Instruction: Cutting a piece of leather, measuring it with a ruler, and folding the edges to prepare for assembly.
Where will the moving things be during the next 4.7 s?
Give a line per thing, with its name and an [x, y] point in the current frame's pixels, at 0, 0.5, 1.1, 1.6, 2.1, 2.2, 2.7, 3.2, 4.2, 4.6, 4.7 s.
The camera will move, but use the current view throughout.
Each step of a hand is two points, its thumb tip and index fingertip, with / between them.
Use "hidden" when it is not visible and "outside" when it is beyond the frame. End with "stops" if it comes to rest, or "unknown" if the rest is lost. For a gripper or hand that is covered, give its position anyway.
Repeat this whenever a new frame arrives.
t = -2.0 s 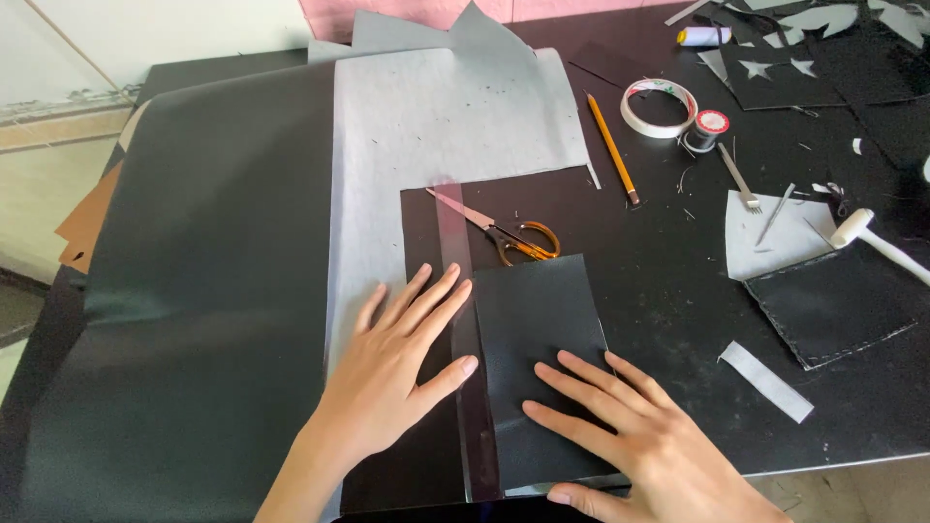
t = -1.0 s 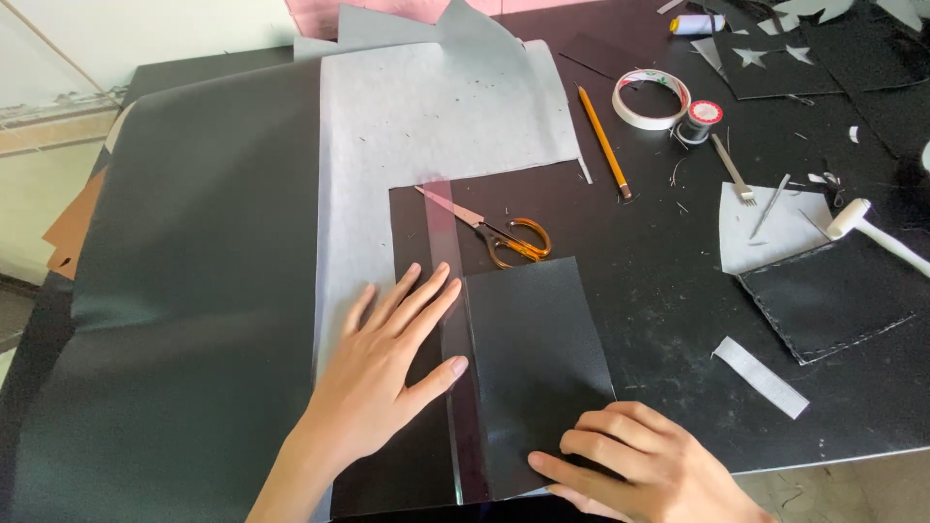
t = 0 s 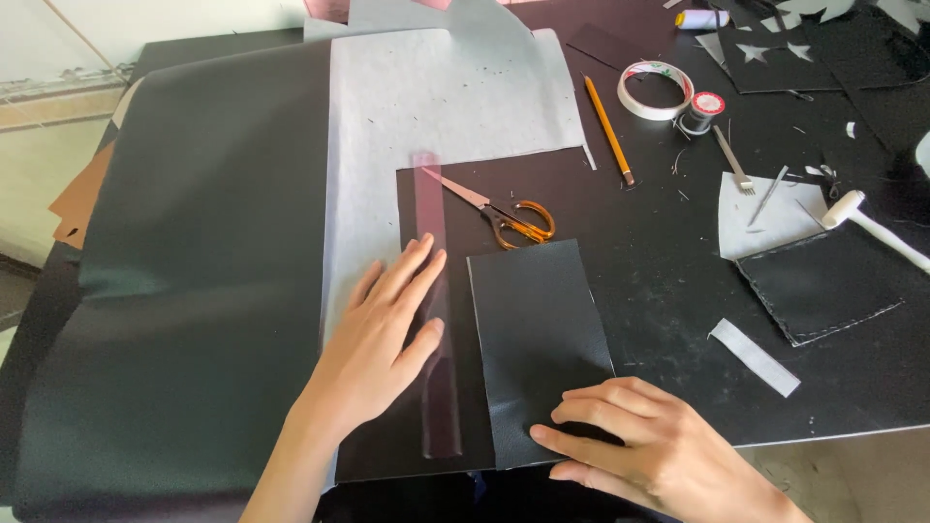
black leather rectangles (stacked pair): [543, 350] [543, 349] [545, 350] [566, 376] [499, 363] [495, 363] [485, 374] [479, 364] [484, 369] stops
translucent pink ruler: [433, 298] [432, 226] stops
left hand: [437, 316]/[445, 252] [503, 473]/[532, 415] [506, 464]/[531, 415] [538, 402]/[521, 380] [484, 329]/[468, 333] [477, 326]/[456, 331] [525, 284]/[528, 272] [488, 262]/[493, 254] [496, 269]/[498, 242] stops
right hand: [557, 473]/[535, 432] [575, 475]/[539, 433] [584, 467]/[550, 439] [617, 364]/[601, 373] [604, 304]/[583, 286] [593, 312]/[571, 296] [573, 335]/[549, 317] [585, 325]/[580, 304] [582, 317]/[578, 297] [583, 321]/[575, 304] [583, 321]/[575, 306]

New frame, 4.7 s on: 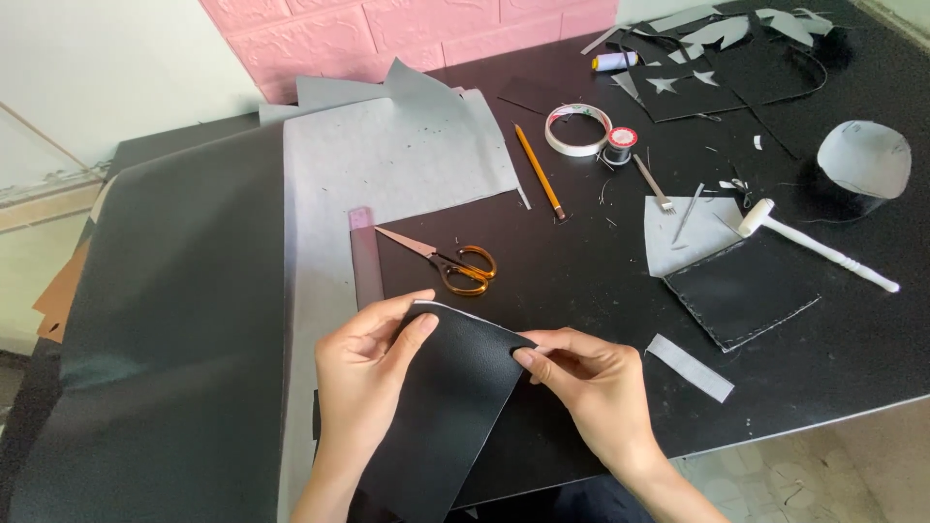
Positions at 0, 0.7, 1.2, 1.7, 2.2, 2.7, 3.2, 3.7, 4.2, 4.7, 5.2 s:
black leather rectangles (stacked pair): [432, 420] [439, 413] [436, 419] [434, 419] [436, 419] [454, 423] [460, 417] [471, 413] [455, 407] [456, 414] [468, 377]
left hand: [430, 321]/[430, 296] [432, 309]/[437, 295] [430, 305]/[433, 294] [456, 314]/[453, 305] [461, 311]/[456, 304] [478, 319]/[475, 311] [476, 301]/[478, 320] [491, 329]/[469, 366] [470, 325]/[423, 363] [475, 340]/[470, 363] [439, 386]/[423, 394]
right hand: [521, 356]/[514, 343] [524, 351]/[521, 327] [521, 352]/[517, 339] [530, 347]/[524, 329] [533, 340]/[527, 335] [523, 344]/[513, 327] [530, 340]/[524, 336] [547, 334]/[538, 326] [528, 346]/[522, 346] [507, 353]/[501, 362] [532, 308]/[507, 306]

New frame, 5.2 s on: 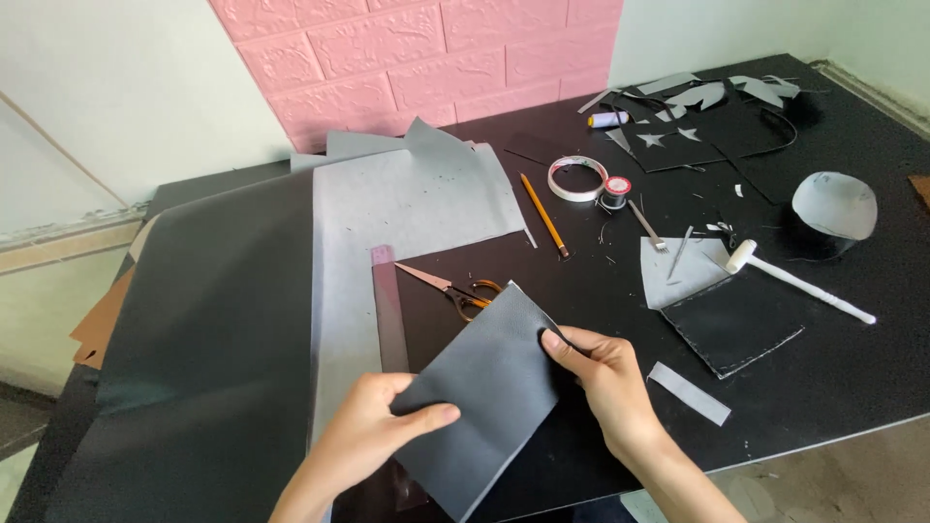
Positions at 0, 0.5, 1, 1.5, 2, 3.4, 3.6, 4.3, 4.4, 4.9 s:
black leather rectangles (stacked pair): [485, 400] [459, 382] [459, 394] [466, 383] [463, 378] [481, 437] [502, 417] [430, 396] [431, 399] [446, 443]
left hand: [459, 408]/[443, 416] [407, 369]/[405, 364] [406, 372]/[397, 349] [410, 380]/[406, 391] [383, 386]/[416, 387] [575, 510]/[548, 389] [542, 450]/[533, 388] [415, 400]/[423, 399] [417, 406]/[427, 407] [425, 429]/[423, 445]
right hand: [542, 336]/[519, 335] [533, 362]/[516, 367] [522, 337]/[507, 356] [526, 336]/[510, 351] [575, 365]/[534, 372] [570, 465]/[548, 443] [567, 396]/[551, 394] [498, 385]/[478, 372] [496, 388]/[476, 368] [495, 380]/[481, 362]

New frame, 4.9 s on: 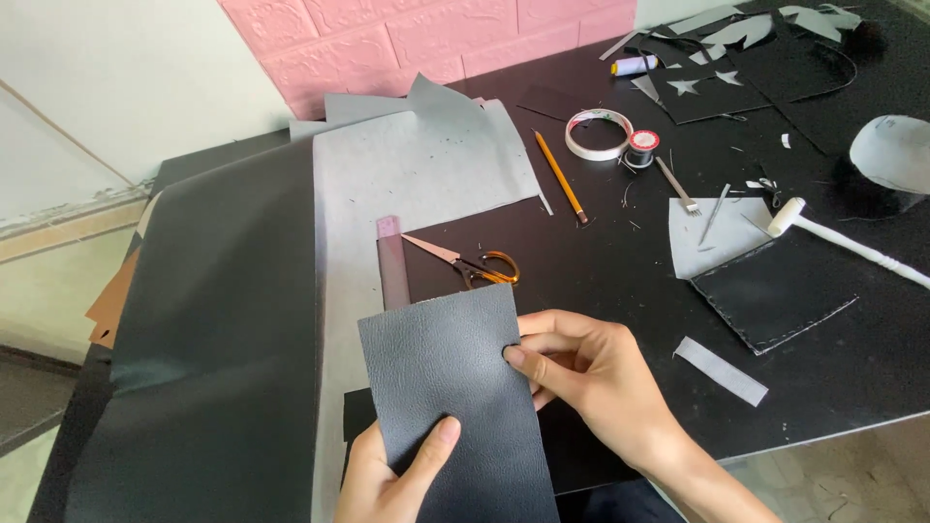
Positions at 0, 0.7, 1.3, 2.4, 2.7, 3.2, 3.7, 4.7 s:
black leather rectangles (stacked pair): [458, 421] [487, 444] [493, 443] [506, 439] [502, 438] [496, 443] [500, 437] [475, 417]
left hand: [437, 406]/[435, 421] [446, 391]/[461, 377] [440, 378]/[457, 356] [450, 381]/[449, 353] [444, 380]/[444, 359] [440, 384]/[441, 361] [444, 381]/[445, 359] [459, 354]/[462, 340]
right hand: [508, 356]/[493, 337] [536, 358]/[526, 359] [540, 372]/[528, 362] [547, 364]/[541, 346] [551, 358]/[546, 363] [541, 371]/[570, 404] [555, 354]/[566, 392] [547, 327]/[541, 326]

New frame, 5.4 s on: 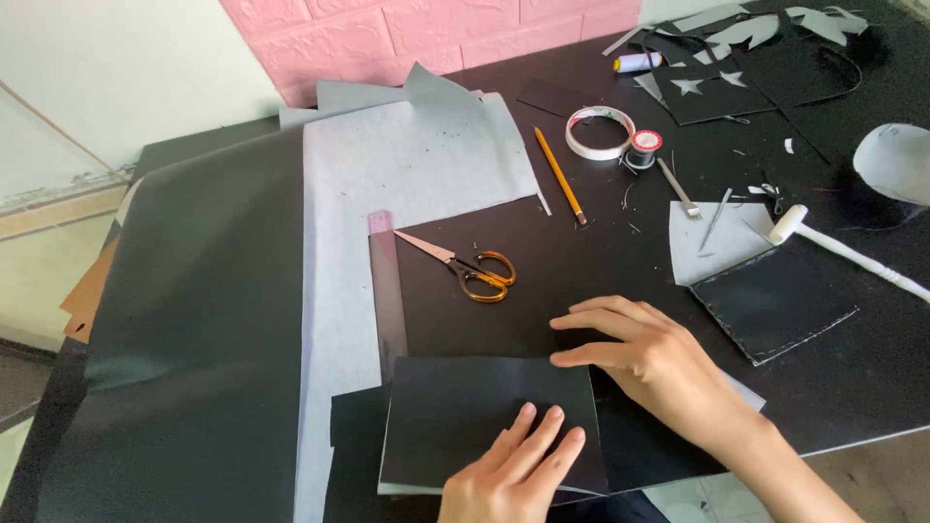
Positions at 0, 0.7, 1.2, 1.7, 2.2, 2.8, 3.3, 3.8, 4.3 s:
left hand: [570, 467]/[583, 432] [580, 521]/[579, 451] unknown
right hand: [601, 350]/[560, 360] [594, 454]/[576, 403] [579, 503]/[572, 409] [578, 499]/[576, 410] [604, 500]/[579, 414] [605, 486]/[578, 413] stops

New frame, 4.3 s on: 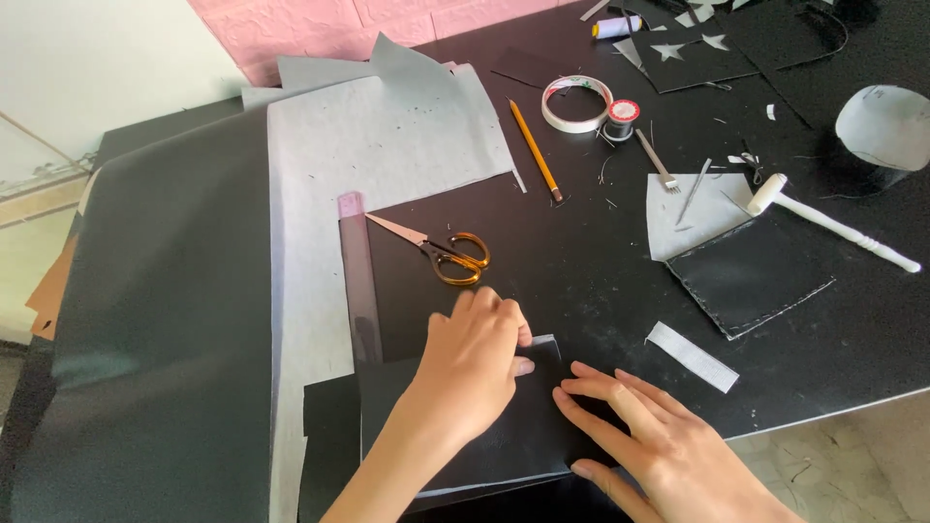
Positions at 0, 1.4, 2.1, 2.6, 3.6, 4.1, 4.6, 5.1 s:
black leather rectangles (stacked pair): [468, 415] [494, 403] [502, 398] [503, 396] [514, 403] [519, 405] [526, 404] [525, 399]
left hand: [523, 360]/[521, 342] [485, 349]/[488, 336] [409, 376]/[413, 347] [408, 384]/[421, 350] [425, 386]/[434, 361] [429, 386]/[437, 370] [432, 395]/[436, 371] [422, 389]/[435, 369]
right hand: [577, 460]/[555, 397] [582, 329]/[575, 332] [590, 318]/[582, 313] [575, 311]/[568, 303] [576, 302]/[569, 304] [578, 304]/[571, 305] [599, 301]/[590, 302] [599, 300]/[590, 298]

